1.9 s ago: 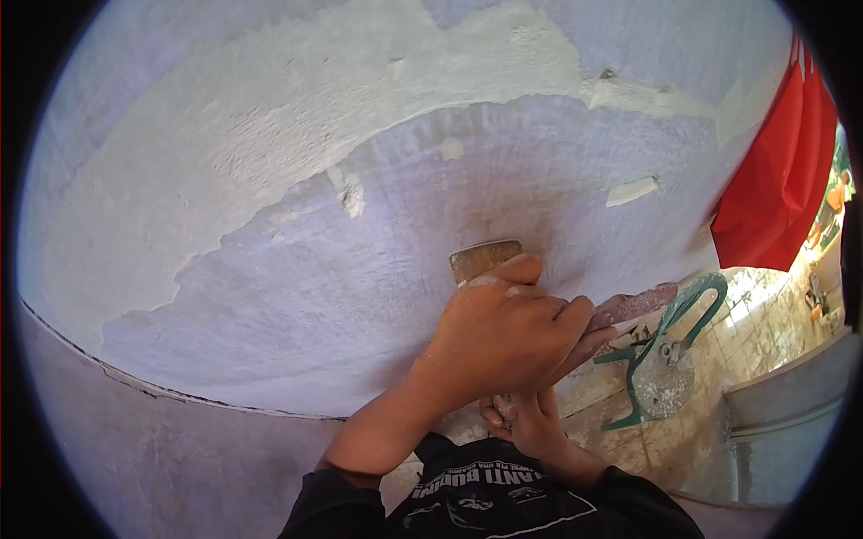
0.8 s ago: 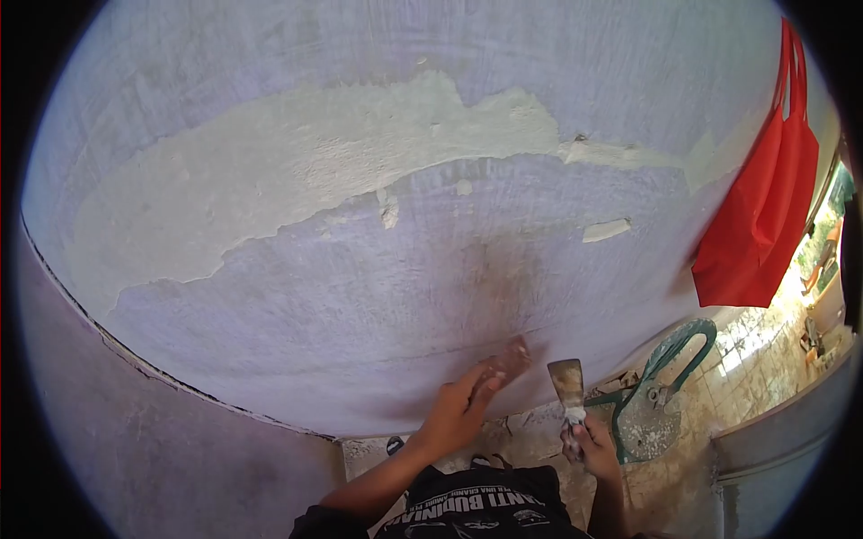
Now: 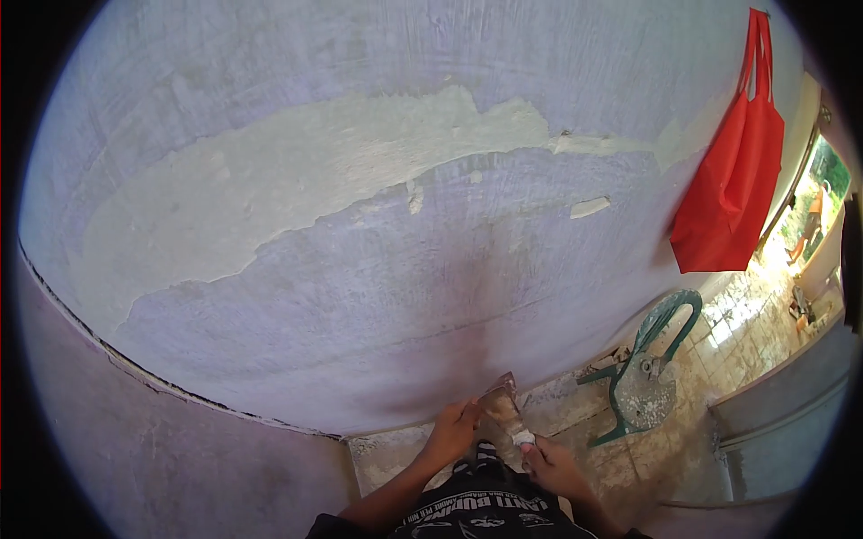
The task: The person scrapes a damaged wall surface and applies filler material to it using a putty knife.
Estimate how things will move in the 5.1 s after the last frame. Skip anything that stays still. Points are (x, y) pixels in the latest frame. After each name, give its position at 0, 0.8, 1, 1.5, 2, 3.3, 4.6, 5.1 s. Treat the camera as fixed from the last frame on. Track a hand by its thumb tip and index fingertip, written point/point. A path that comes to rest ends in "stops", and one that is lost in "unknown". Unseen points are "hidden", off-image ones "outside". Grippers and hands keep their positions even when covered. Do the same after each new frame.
metal putty knife: (507, 412) (500, 423) (517, 394) (522, 424) (531, 387) (560, 226) stops
reddish sandpaper piece: (491, 392) (452, 420) (454, 413) (454, 381) (465, 395) (645, 262) stops
left hand: (476, 399)/(475, 419) (432, 423)/(435, 439) (429, 418)/(435, 435) (435, 392)/(444, 409) (444, 397)/(456, 399) (610, 279)/(599, 268) stops
right hand: (532, 442)/(532, 449) (520, 451)/(517, 463) (532, 429)/(532, 436) (542, 431)/(524, 442) (544, 421)/(552, 412) (585, 309)/(563, 301) (583, 315)/(570, 317) (580, 316)/(559, 316)

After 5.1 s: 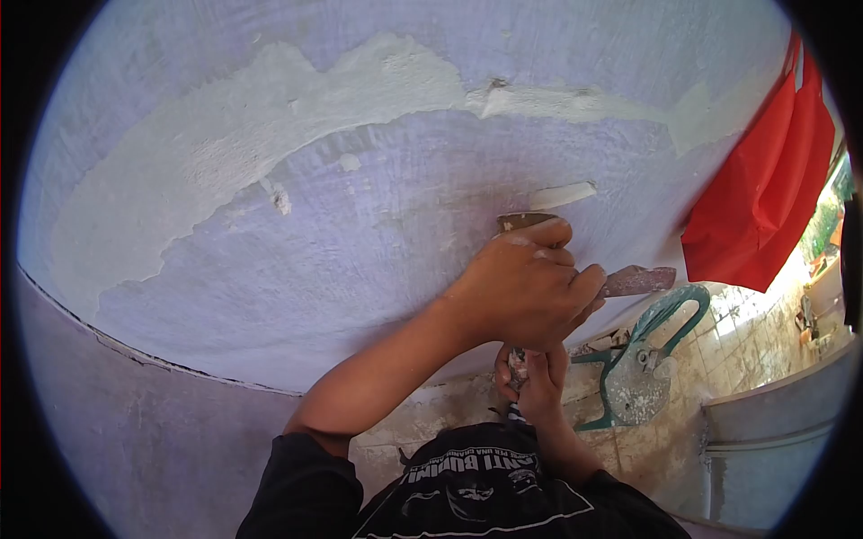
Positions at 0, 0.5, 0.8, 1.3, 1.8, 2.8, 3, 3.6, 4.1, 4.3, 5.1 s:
metal putty knife: (523, 224) (525, 220) (526, 219) (521, 219) (519, 240) (515, 235) (514, 230) (518, 286) (512, 239) (511, 237) (517, 232)
reddish sandpaper piece: (632, 282) (636, 274) (636, 267) (637, 269) (620, 286) (626, 273) (626, 268) (608, 343) (623, 287) (624, 286) (632, 282)
left hand: (586, 302)/(566, 291) (591, 293)/(564, 286) (587, 291)/(567, 280) (591, 288)/(564, 282) (583, 308)/(556, 295) (588, 301)/(561, 288) (586, 293)/(559, 285) (573, 353)/(562, 334) (581, 309)/(573, 288) (582, 310)/(574, 289) (597, 305)/(569, 294)
right hand: (535, 339)/(510, 334) (531, 328)/(502, 330) (530, 327)/(502, 329) (533, 327)/(502, 335) (523, 331)/(498, 350) (533, 330)/(503, 343) (529, 321)/(503, 335) (534, 358)/(508, 375) (517, 336)/(503, 358) (498, 347)/(499, 345) (495, 351)/(493, 339)

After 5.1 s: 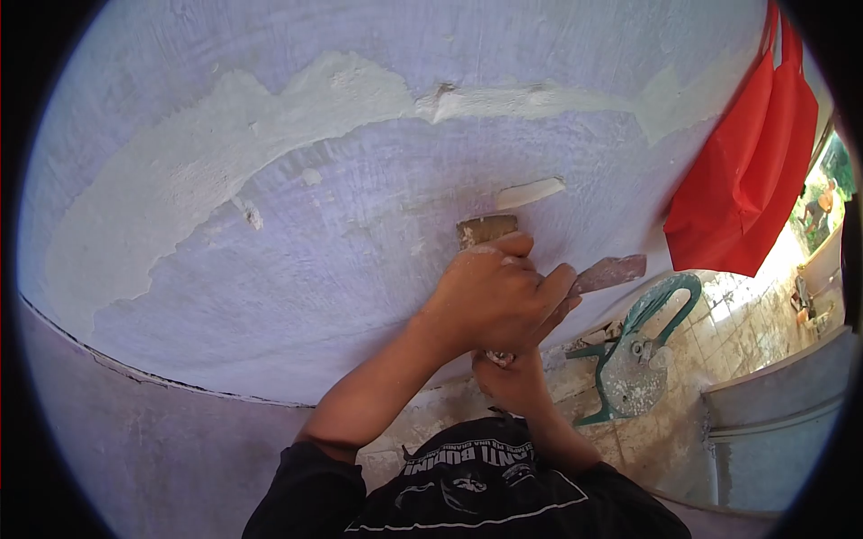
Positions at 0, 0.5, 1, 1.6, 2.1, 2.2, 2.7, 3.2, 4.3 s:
metal putty knife: (488, 232) (496, 201) (488, 238) (488, 236) (490, 251) (488, 282) (484, 219) (478, 237) (491, 220)
reddish sandpaper piece: (605, 275) (629, 245) (600, 281) (597, 274) (594, 284) (580, 306) (609, 252) (596, 269) (610, 277)
left hand: (571, 300)/(542, 291) (585, 277)/(552, 265) (564, 307)/(536, 295) (559, 300)/(530, 293) (561, 308)/(537, 298) (551, 332)/(529, 323) (566, 292)/(534, 280) (559, 295)/(529, 288) (562, 296)/(544, 281)
right hand: (476, 351)/(473, 340) (480, 344)/(476, 335) (476, 356)/(473, 342) (468, 355)/(467, 349) (469, 362)/(472, 360) (466, 379)/(464, 369) (463, 353)/(457, 344) (460, 350)/(457, 337) (457, 324)/(460, 325)

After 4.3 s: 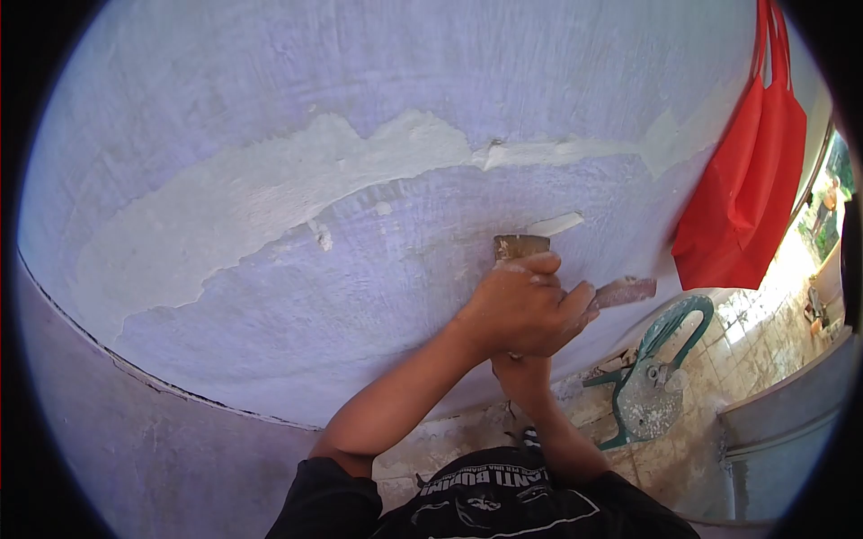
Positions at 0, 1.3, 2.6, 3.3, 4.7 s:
metal putty knife: (520, 249) (438, 370) (452, 241) (454, 246) (445, 272)
reddish sandpaper piece: (622, 292) (426, 477) (469, 405) (461, 407) (459, 417)
left hand: (582, 310)/(567, 298) (466, 440)/(490, 431) (493, 338)/(502, 318) (493, 341)/(499, 318) (474, 358)/(480, 342)
right hand: (489, 342)/(492, 343) (470, 461)/(460, 432) (474, 370)/(446, 352) (469, 370)/(448, 348) (464, 395)/(443, 384)

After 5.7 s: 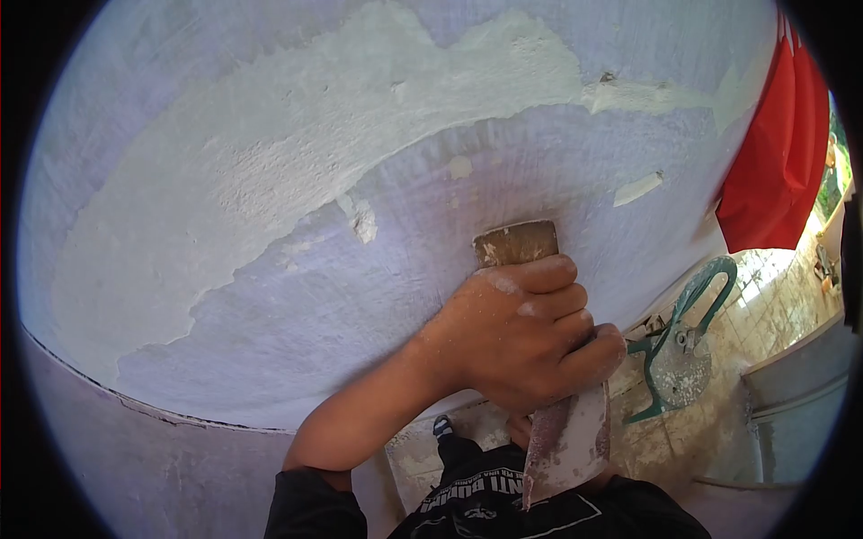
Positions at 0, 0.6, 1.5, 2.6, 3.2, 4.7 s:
metal putty knife: (516, 247) (510, 249) (448, 272) (450, 236) (620, 370) (483, 384)
reddish sandpaper piece: (568, 438) (558, 446) (565, 431) (626, 380) (485, 425) (496, 444)
left hand: (575, 365)/(581, 339) (573, 364)/(583, 338) (533, 369)/(551, 341) (549, 339)/(569, 301) (509, 432)/(512, 422) (533, 442)/(519, 425)
right hand: (529, 398)/(517, 368) (542, 392)/(511, 371) (528, 404)/(496, 375) (554, 399)/(531, 340) (586, 420)/(569, 413) (466, 426)/(473, 418)

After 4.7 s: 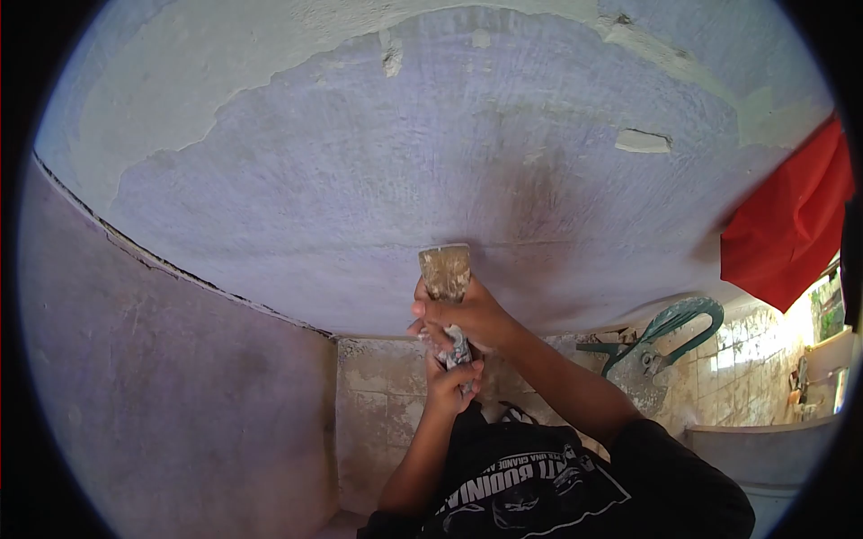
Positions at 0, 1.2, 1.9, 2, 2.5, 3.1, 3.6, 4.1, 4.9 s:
metal putty knife: (446, 278) (454, 231) (452, 228) (453, 226) (453, 224) (452, 226) (443, 252) (442, 227) (442, 224)
reddish sandpaper piece: (438, 350) (436, 304) (435, 305) (436, 306) (437, 308) (434, 309) (444, 323) (432, 305) (431, 305)
left hand: (474, 362)/(467, 341) (477, 318)/(469, 293) (476, 320)/(468, 298) (477, 319)/(471, 298) (478, 318)/(474, 302) (477, 325)/(472, 308) (481, 336)/(474, 317) (474, 320)/(467, 299) (476, 322)/(470, 304)
right hand: (415, 303)/(425, 302) (418, 246)/(436, 252) (418, 247)/(439, 253) (418, 246)/(437, 251) (418, 247)/(435, 250) (420, 247)/(433, 251) (416, 274)/(429, 274) (407, 246)/(422, 248) (406, 245)/(420, 247)

